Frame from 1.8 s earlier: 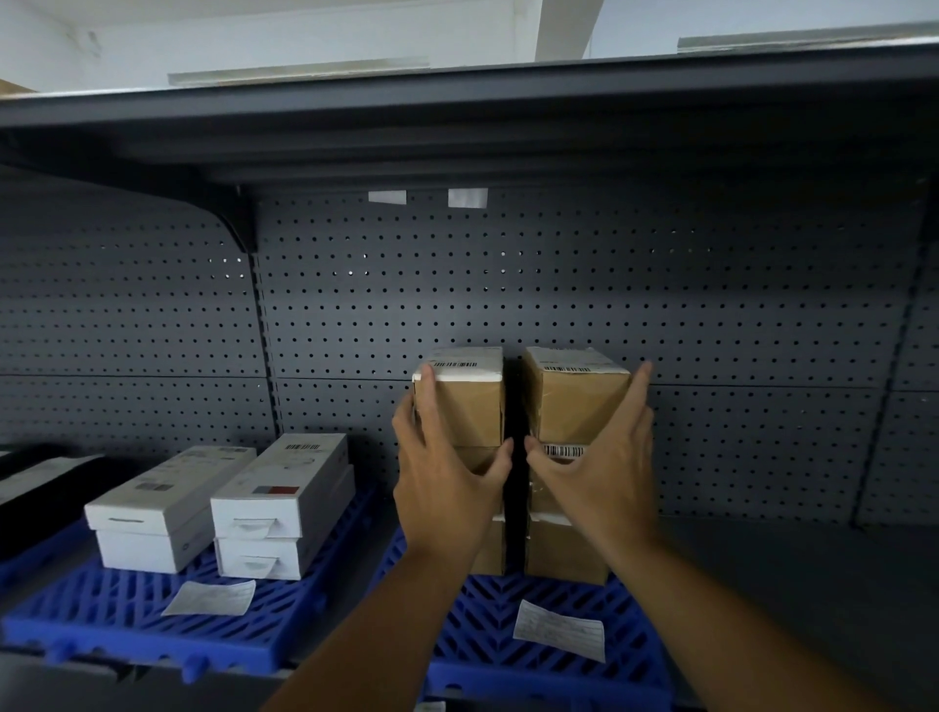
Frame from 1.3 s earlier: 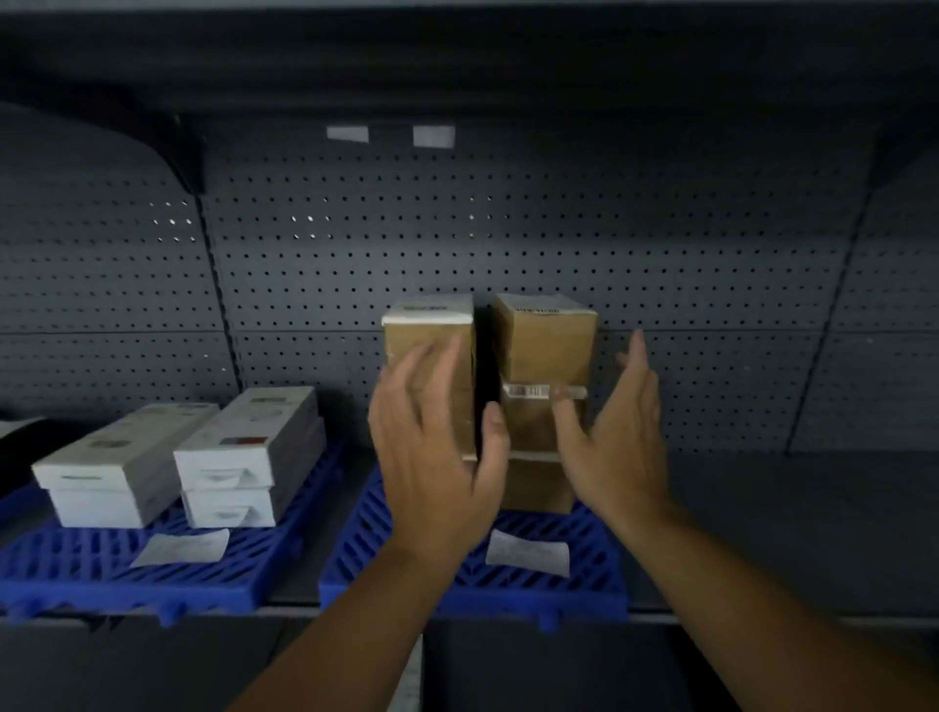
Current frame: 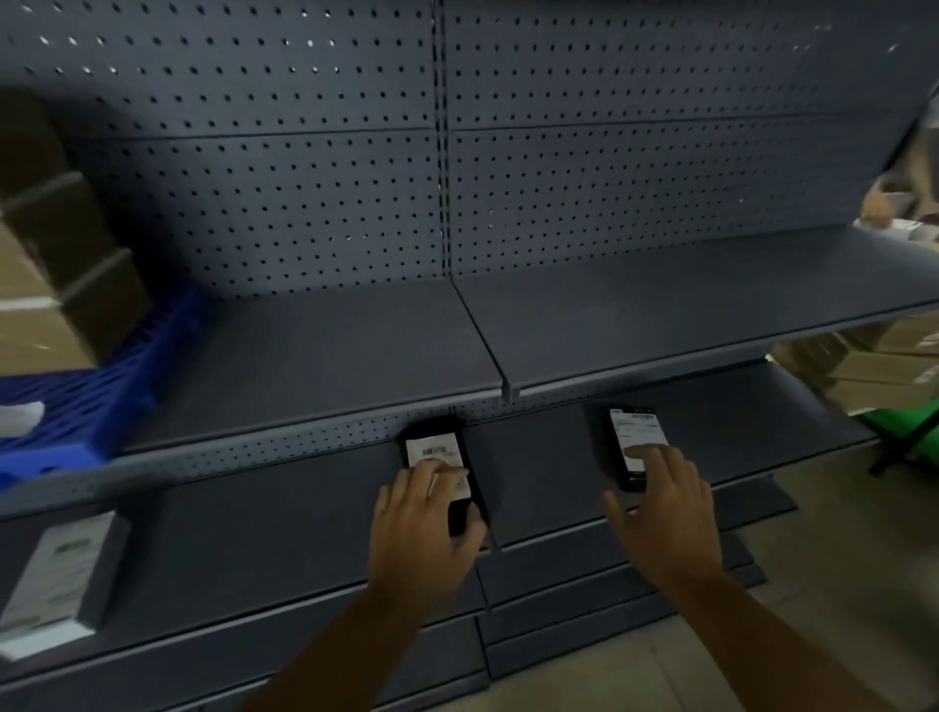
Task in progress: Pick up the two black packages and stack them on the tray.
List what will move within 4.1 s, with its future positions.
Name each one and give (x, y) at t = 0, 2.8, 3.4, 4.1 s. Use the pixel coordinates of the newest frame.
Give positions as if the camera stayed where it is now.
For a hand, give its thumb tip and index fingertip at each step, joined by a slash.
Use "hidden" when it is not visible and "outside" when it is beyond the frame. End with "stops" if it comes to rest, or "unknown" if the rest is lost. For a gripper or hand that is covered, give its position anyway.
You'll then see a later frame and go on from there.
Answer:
flat black box package: (638, 442) hidden outside outside

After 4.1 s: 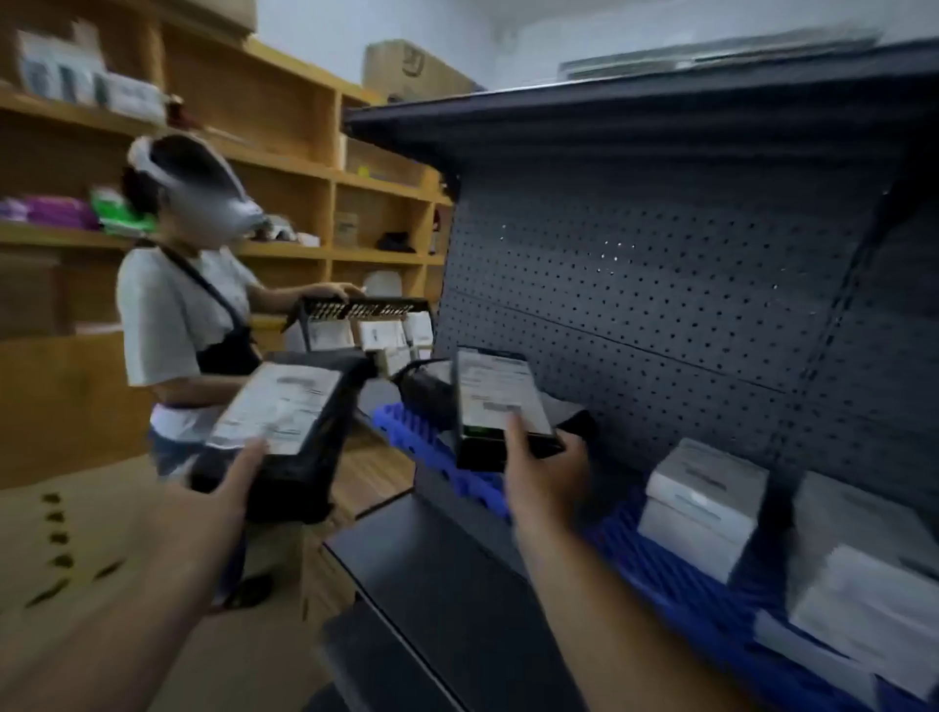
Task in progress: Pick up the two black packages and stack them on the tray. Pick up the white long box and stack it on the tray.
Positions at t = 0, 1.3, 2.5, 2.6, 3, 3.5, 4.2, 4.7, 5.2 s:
black plastic-wrapped package: (283, 429) (470, 370) (479, 363) stops
flat black box package: (499, 405) (527, 393) (540, 396) stops
left hand: (265, 425)/(259, 440) (449, 377)/(428, 333) (448, 367)/(426, 322) (440, 358)/(426, 316) (456, 393)/(478, 360) outside/(605, 711) outside outside outside
right hand: (518, 410)/(537, 427) (466, 393)/(539, 388) (474, 399)/(540, 393) (474, 397)/(544, 393) (484, 403)/(558, 400) outside outside outside outside

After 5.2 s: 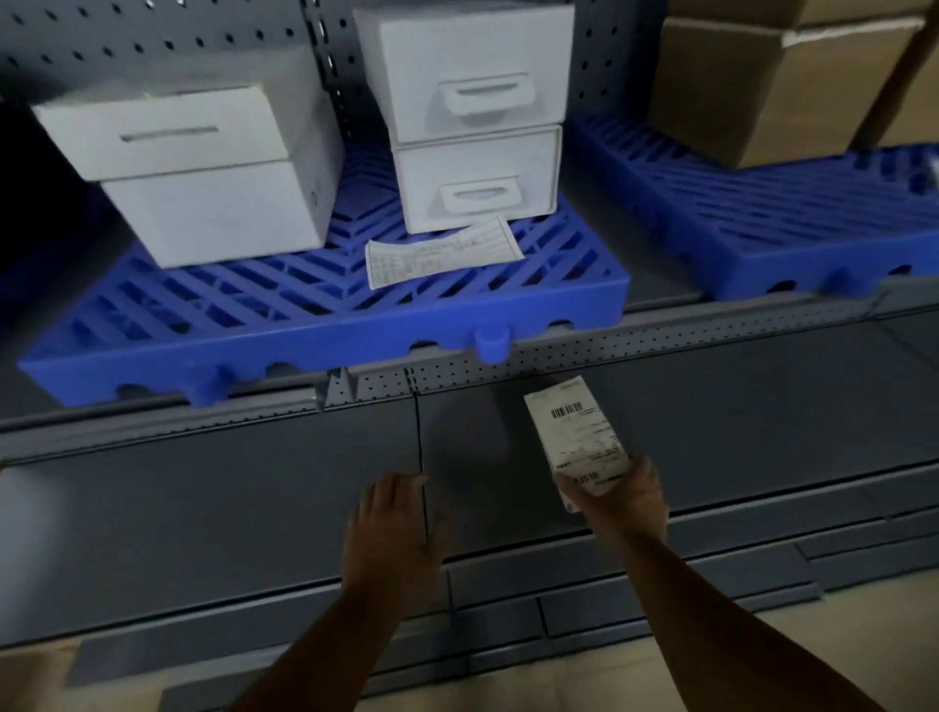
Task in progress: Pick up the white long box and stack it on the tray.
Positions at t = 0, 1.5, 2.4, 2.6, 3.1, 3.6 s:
long white box with shipping label: (578, 440) outside outside outside outside outside
left hand: (441, 511)/(424, 479) outside/(346, 629) outside outside outside outside
right hand: (556, 483)/(622, 462) outside outside outside outside outside

